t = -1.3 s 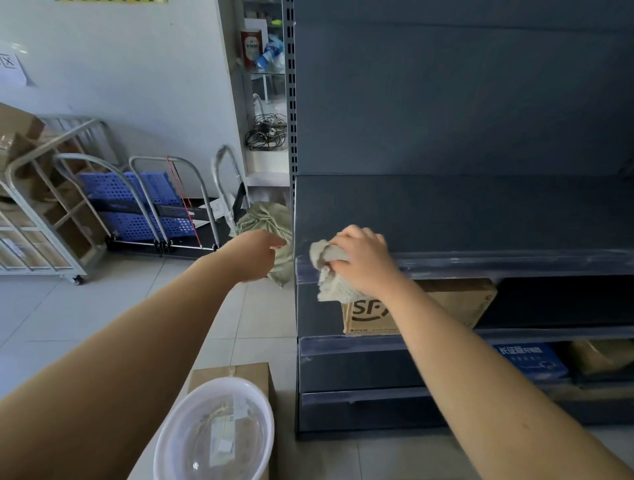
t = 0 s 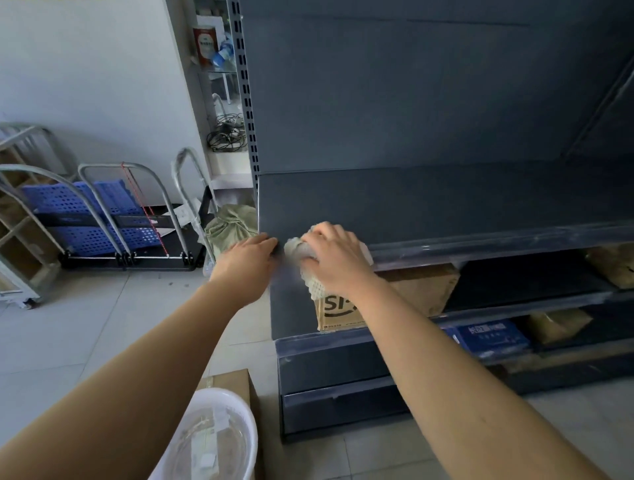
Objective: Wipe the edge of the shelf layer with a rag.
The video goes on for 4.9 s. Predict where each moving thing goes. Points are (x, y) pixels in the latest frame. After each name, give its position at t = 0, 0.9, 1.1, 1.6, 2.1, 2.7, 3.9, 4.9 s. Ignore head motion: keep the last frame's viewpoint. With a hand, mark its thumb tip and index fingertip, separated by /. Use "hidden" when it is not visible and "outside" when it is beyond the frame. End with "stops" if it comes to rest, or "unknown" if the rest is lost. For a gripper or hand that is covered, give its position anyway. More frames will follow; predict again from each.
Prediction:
light gray rag: (315, 265) (486, 228) (420, 235) (302, 255) (368, 252) (548, 232) (625, 235) outside
left hand: (273, 257)/(275, 247) (298, 256)/(296, 253) (294, 258)/(294, 246) (264, 260)/(274, 244) (285, 257)/(289, 239) (423, 245)/(425, 224) (493, 238)/(482, 220) (588, 232)/(571, 216)
right hand: (301, 255)/(302, 241) (480, 251)/(485, 224) (407, 263)/(411, 235) (311, 281)/(283, 263) (376, 281)/(359, 255) (542, 259)/(541, 228) (628, 228)/(617, 212) outside

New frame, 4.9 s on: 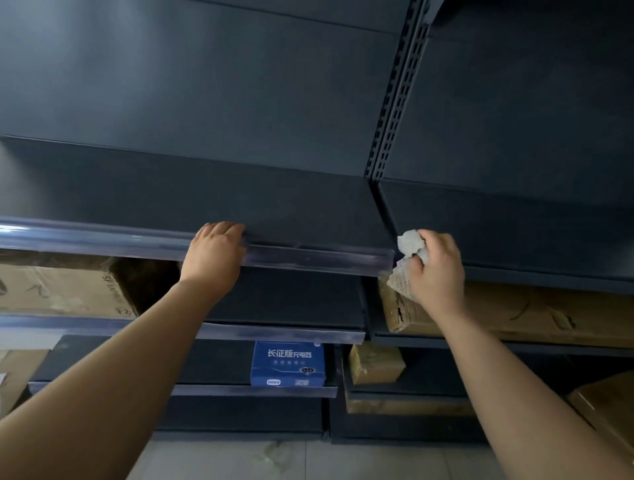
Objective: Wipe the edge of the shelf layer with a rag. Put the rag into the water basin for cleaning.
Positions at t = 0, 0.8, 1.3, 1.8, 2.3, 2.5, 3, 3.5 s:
light gray rag: (409, 264) (297, 258) (186, 251) (64, 235) outside outside outside outside
left hand: (240, 245)/(239, 224) (161, 235)/(163, 229) (101, 237)/(111, 220) (4, 255)/(6, 230) outside outside outside outside
right hand: (414, 260)/(413, 237) (306, 246)/(301, 233) (202, 247)/(186, 234) (54, 221)/(55, 198) outside outside outside outside

